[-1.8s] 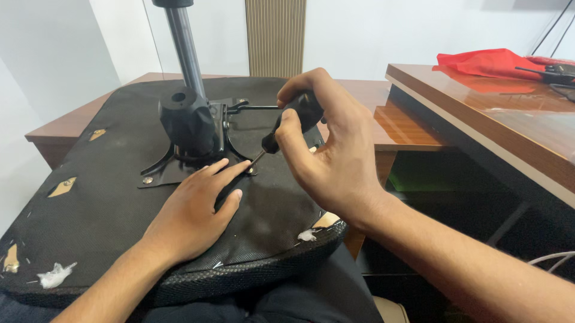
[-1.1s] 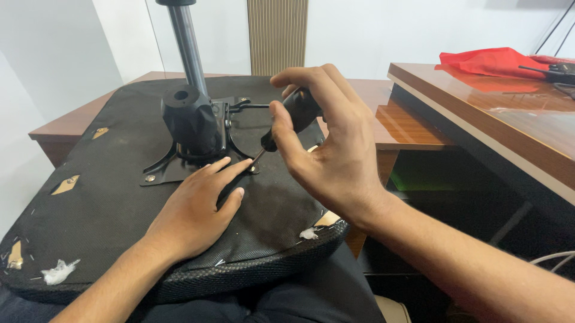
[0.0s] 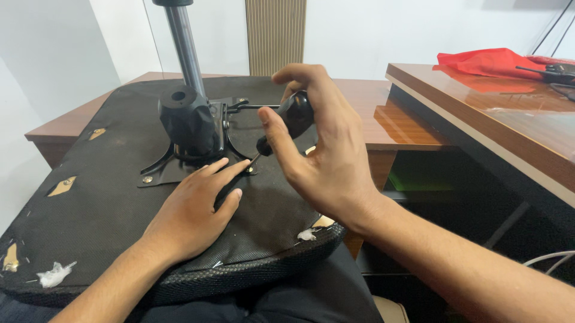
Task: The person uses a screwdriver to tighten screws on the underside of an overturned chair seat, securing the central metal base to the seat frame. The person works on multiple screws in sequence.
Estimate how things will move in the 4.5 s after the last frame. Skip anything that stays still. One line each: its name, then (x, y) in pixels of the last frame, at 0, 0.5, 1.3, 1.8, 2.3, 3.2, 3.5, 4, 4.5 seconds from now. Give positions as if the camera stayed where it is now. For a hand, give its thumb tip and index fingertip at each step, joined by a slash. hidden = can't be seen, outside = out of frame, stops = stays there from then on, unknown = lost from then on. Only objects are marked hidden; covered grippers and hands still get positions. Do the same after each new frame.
right hand: (267, 113)/(281, 81) (271, 125)/(276, 98) (264, 120)/(279, 82) (272, 106)/(286, 96) (257, 110)/(279, 79) (266, 106)/(274, 79) (272, 109)/(282, 68) (264, 104)/(270, 92) (263, 113)/(276, 84)

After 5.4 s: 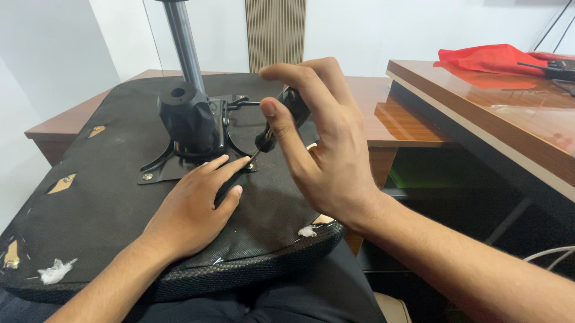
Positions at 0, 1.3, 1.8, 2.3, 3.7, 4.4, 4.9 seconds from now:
black-handled screwdriver: (279, 124) (282, 119) (284, 121) (279, 124) (292, 138) (311, 219) (315, 220)
right hand: (267, 105)/(269, 80) (272, 100)/(287, 61) (291, 106)/(287, 77) (266, 110)/(276, 87) (256, 123)/(272, 75) (274, 198)/(265, 163) (274, 211)/(253, 161)

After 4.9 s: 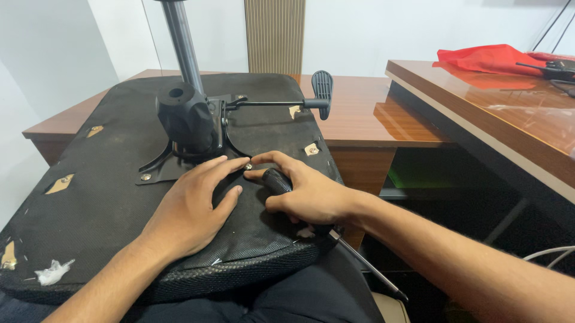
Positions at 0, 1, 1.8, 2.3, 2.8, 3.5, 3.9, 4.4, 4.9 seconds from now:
black-handled screwdriver: (316, 221) (325, 148) (302, 116) (300, 118) stops
right hand: (275, 211)/(255, 161) (329, 97)/(327, 74) (302, 99)/(352, 52) (293, 108)/(330, 68) (288, 108)/(327, 69) (288, 109)/(327, 67) (286, 112)/(324, 68) (286, 110)/(325, 65) (287, 110)/(328, 65)

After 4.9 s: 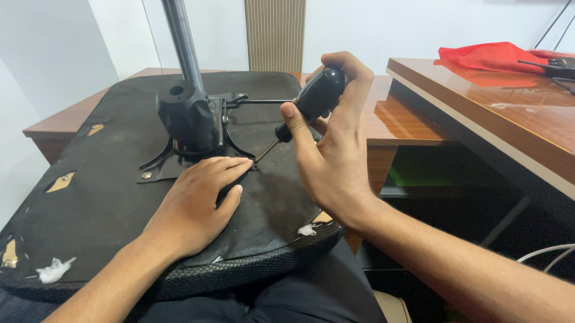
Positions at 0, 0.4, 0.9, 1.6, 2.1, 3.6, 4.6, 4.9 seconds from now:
black-handled screwdriver: (296, 118) (296, 120) (296, 120) (295, 121) (294, 121) (295, 121) (324, 132) (307, 113)
left hand: (238, 190)/(246, 161) (238, 191)/(250, 160) (239, 190)/(246, 163) (240, 191)/(249, 159) (240, 191)/(248, 162) (242, 190)/(247, 161) (244, 169)/(243, 163) (245, 171)/(244, 168)
right hand: (285, 109)/(326, 64) (285, 109)/(324, 64) (284, 110)/(325, 63) (284, 109)/(323, 63) (281, 110)/(320, 65) (285, 112)/(321, 66) (331, 116)/(370, 111) (304, 99)/(340, 71)

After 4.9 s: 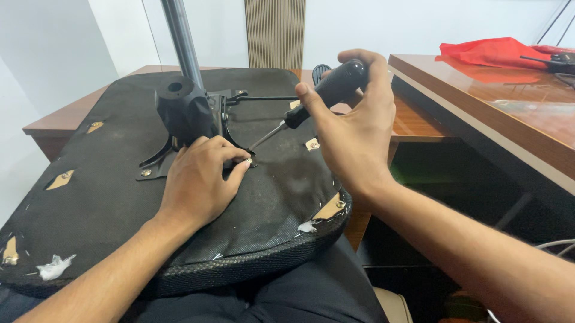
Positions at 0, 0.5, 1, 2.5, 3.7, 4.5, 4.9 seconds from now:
black-handled screwdriver: (308, 108) (303, 107) (288, 113) (265, 93) (252, 94) (254, 98) (248, 97)
right hand: (305, 93)/(342, 64) (292, 90)/(329, 54) (270, 99)/(303, 53) (259, 62)/(269, 33) (231, 58)/(244, 31) (229, 53)/(250, 43) (230, 70)/(246, 35)

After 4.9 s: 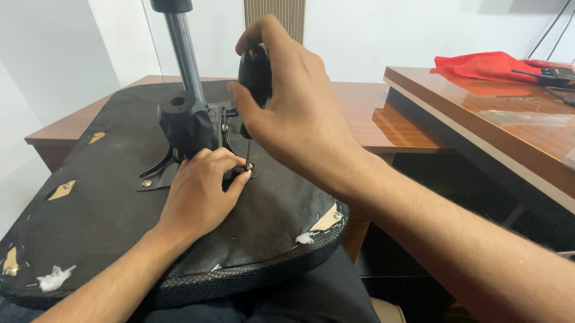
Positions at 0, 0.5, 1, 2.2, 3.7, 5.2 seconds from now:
right hand: (235, 86)/(250, 53) (228, 72)/(249, 71) (228, 84)/(248, 55) (251, 78)/(263, 47) (241, 67)/(253, 46) (251, 83)/(255, 77)

